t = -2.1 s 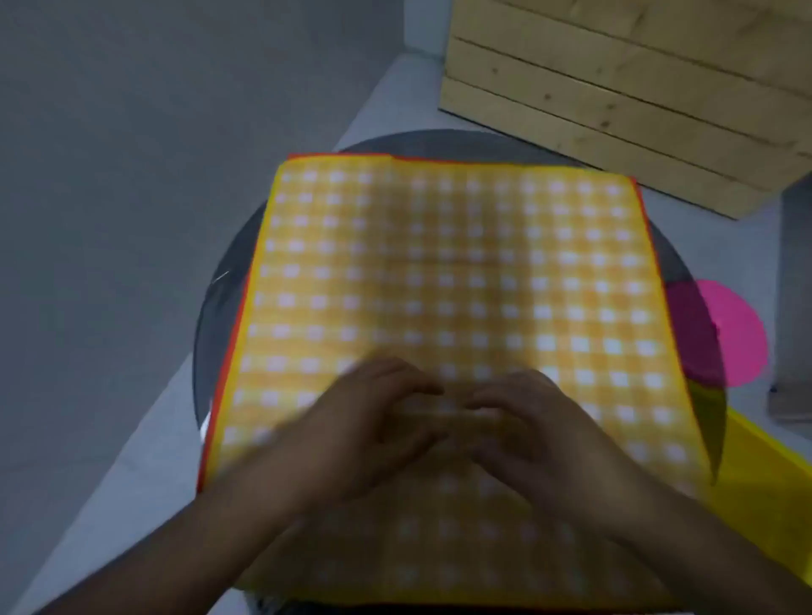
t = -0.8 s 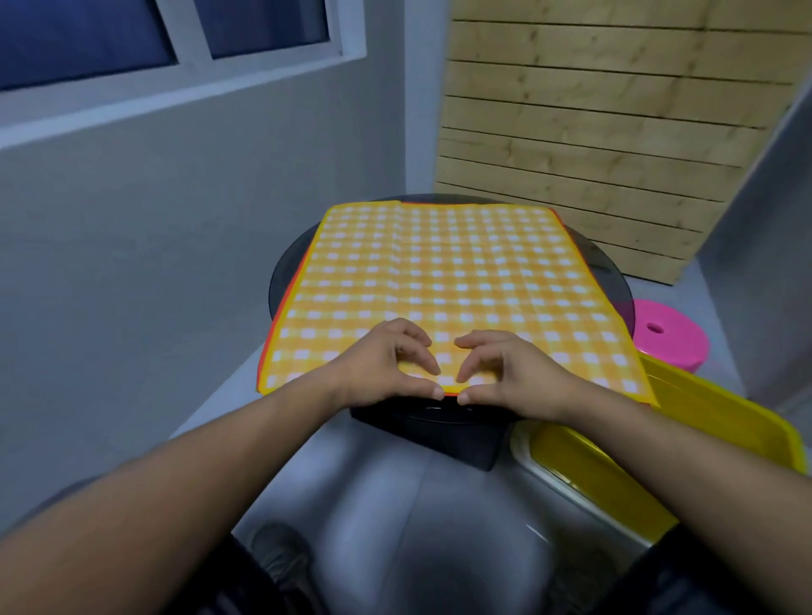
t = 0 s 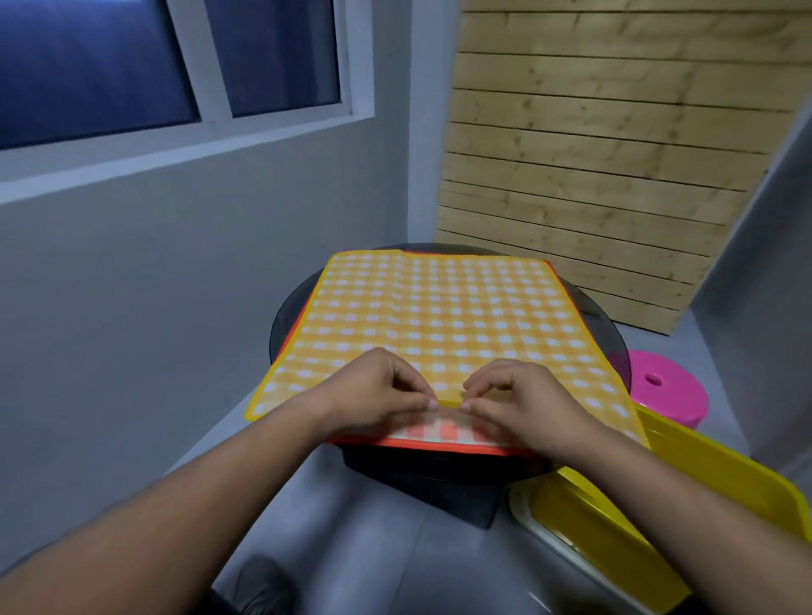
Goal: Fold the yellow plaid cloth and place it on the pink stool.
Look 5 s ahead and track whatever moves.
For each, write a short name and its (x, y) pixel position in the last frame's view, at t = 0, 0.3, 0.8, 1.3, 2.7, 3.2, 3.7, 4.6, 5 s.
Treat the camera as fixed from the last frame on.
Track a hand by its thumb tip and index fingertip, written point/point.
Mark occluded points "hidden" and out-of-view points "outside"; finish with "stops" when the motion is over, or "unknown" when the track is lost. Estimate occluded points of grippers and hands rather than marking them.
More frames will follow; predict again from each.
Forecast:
yellow plaid cloth: (444, 323) (444, 305) (455, 316) (451, 330) (446, 317) stops
left hand: (435, 401)/(436, 408) (432, 347)/(431, 352) (432, 268)/(420, 268) (429, 294)/(421, 302) (437, 335)/(436, 320) (392, 333)/(374, 308) (433, 326)/(434, 319) (452, 320)/(441, 314) (452, 319)/(443, 309)
right hand: (459, 405)/(465, 408) (493, 361)/(499, 365) (506, 270)/(517, 280) (495, 298)/(497, 303) (454, 323)/(452, 312) (442, 347)/(454, 318) (451, 345)/(454, 320) (527, 271)/(532, 277) (515, 266)/(525, 262)

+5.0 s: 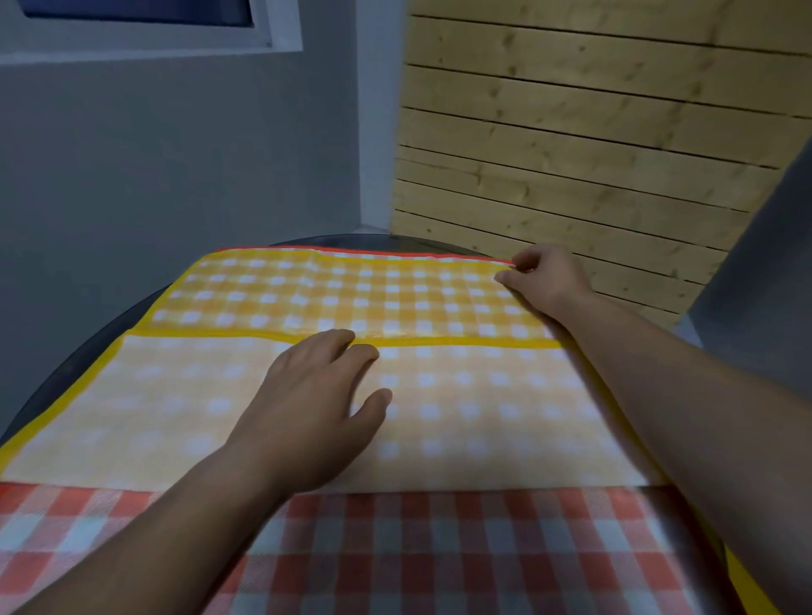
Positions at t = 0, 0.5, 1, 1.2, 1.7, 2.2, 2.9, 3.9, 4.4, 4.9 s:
yellow plaid cloth: (387, 361) (387, 363) (387, 360) (403, 393) (381, 410) (352, 412) (380, 418) (377, 431) stops
left hand: (382, 391)/(373, 359) (384, 388)/(378, 352) (385, 393)/(365, 328) (401, 424)/(386, 319) (376, 529)/(390, 418) (389, 527)/(395, 430) (390, 546)/(397, 441) (371, 523)/(368, 435) (301, 427)/(288, 357) (255, 380)/(251, 319)
right hand: (495, 272)/(510, 266) (503, 250)/(500, 252) (539, 343)/(541, 324) (562, 412)/(546, 407) (578, 521)/(585, 520) (556, 526)/(553, 518) (508, 524)/(511, 532) (443, 472)/(427, 441) (370, 421)/(376, 361) (376, 420)/(379, 361)

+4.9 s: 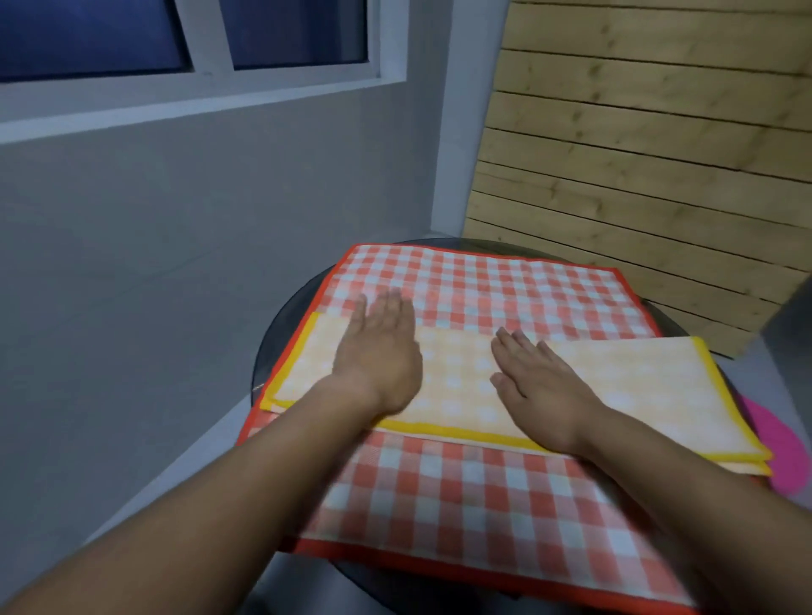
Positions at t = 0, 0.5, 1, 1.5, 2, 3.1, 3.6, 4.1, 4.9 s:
yellow plaid cloth: (482, 387) (482, 387) (482, 387) (482, 387) (493, 391) (499, 413) (500, 430) (500, 432) (514, 386)
left hand: (415, 335)/(406, 294) (487, 374)/(472, 330) (487, 372)/(472, 329) (487, 373)/(466, 332) (476, 335)/(458, 337) (484, 572)/(471, 546) outside/(466, 592) (477, 609)/(463, 598) (487, 477)/(495, 457)
right hand: (497, 370)/(494, 332) (571, 370)/(583, 334) (610, 372)/(640, 340) (610, 368)/(645, 333) (556, 364)/(564, 369) (525, 581)/(527, 541) outside outside/(517, 604) (535, 464)/(532, 483)

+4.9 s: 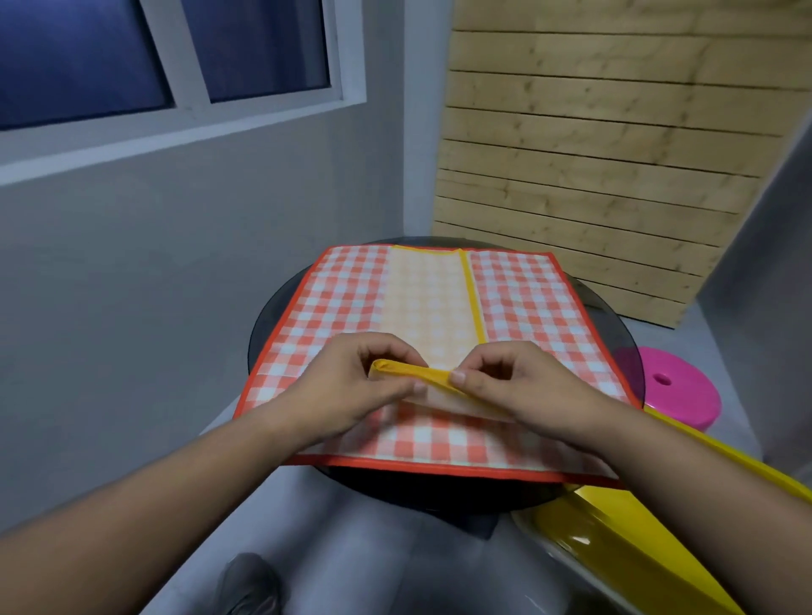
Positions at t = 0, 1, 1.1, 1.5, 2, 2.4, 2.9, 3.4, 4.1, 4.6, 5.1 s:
yellow plaid cloth: (434, 323) (435, 310) (436, 309) (434, 307) (434, 307) (434, 307) (434, 307) (433, 307) (446, 316) (437, 308) (435, 325)
left hand: (421, 388)/(423, 371) (400, 313)/(384, 299) (396, 312)/(385, 302) (395, 315)/(398, 315) (427, 333)/(422, 315) (429, 339)/(423, 310) (433, 363)/(427, 343) (428, 364)/(427, 350) (408, 297)/(412, 303) (399, 311)/(382, 297) (394, 326)/(386, 315)
right hand: (448, 372)/(450, 388) (466, 302)/(479, 289) (473, 306)/(490, 281) (471, 320)/(470, 310) (469, 320)/(466, 315) (450, 350)/(454, 317) (462, 363)/(460, 342) (467, 357)/(462, 363) (485, 320)/(483, 301) (475, 302)/(483, 287) (461, 333)/(472, 318)

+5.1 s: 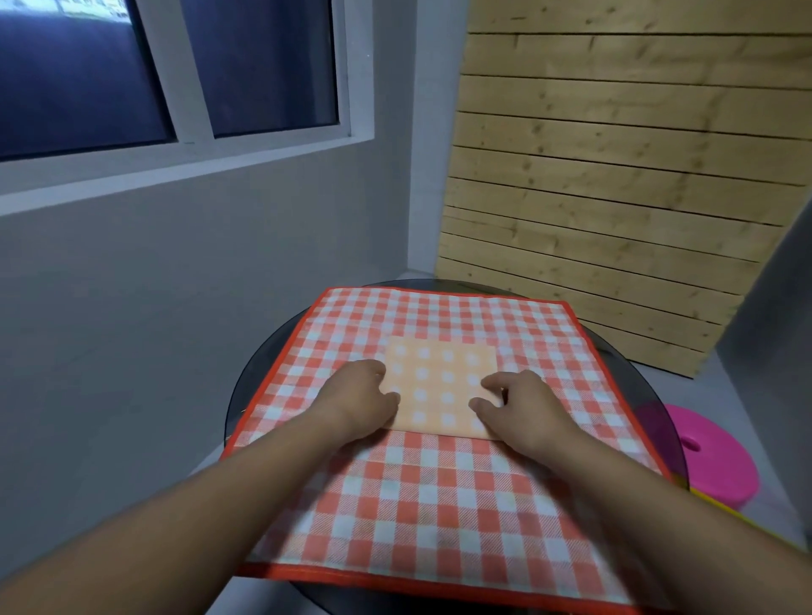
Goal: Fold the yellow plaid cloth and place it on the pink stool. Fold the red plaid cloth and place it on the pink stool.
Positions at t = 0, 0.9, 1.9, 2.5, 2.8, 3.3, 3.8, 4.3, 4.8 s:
yellow plaid cloth: (440, 387) (440, 387) (501, 377) (806, 394) (759, 423) (719, 443) (723, 445) (710, 442) (710, 442)
left hand: (394, 389)/(386, 374) (429, 408)/(404, 366) (464, 375)/(440, 373) (760, 381)/(704, 354) (756, 413)/(694, 394) (723, 444)/(681, 431) (721, 429)/(665, 406) (776, 387)/(718, 384) (510, 480)/(499, 489)
right hand: (471, 400)/(483, 380) (463, 413)/(475, 373) (561, 371)/(555, 342) outside (805, 431)/outside (731, 450)/(739, 451) (746, 444)/(763, 441) outside (550, 496)/(553, 489)

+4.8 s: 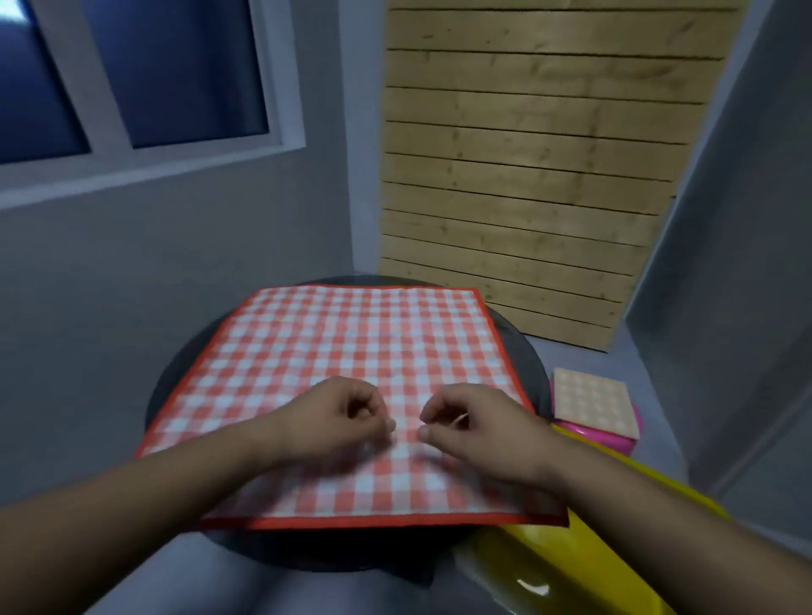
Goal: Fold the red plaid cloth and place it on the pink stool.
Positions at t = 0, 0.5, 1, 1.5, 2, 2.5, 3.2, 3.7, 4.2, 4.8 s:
red plaid cloth: (362, 374) (362, 374) (379, 378) (379, 367) (375, 351) (393, 353) (386, 361) (386, 370) (385, 360) (394, 372)
left hand: (390, 426)/(382, 435) (325, 519)/(331, 496) (328, 517)/(328, 502) (326, 485)/(323, 478) (332, 438)/(333, 434) (348, 345)/(336, 349) (318, 312)/(309, 320) (321, 322)/(312, 325) (331, 327)/(329, 324) (346, 346)/(343, 333)
right hand: (414, 431)/(421, 427) (335, 537)/(342, 504) (336, 516)/(343, 513) (336, 473)/(344, 478) (342, 435)/(348, 435) (381, 355)/(394, 363) (408, 314)/(414, 324) (417, 324)/(421, 333) (403, 326)/(404, 326) (399, 290)/(410, 298)

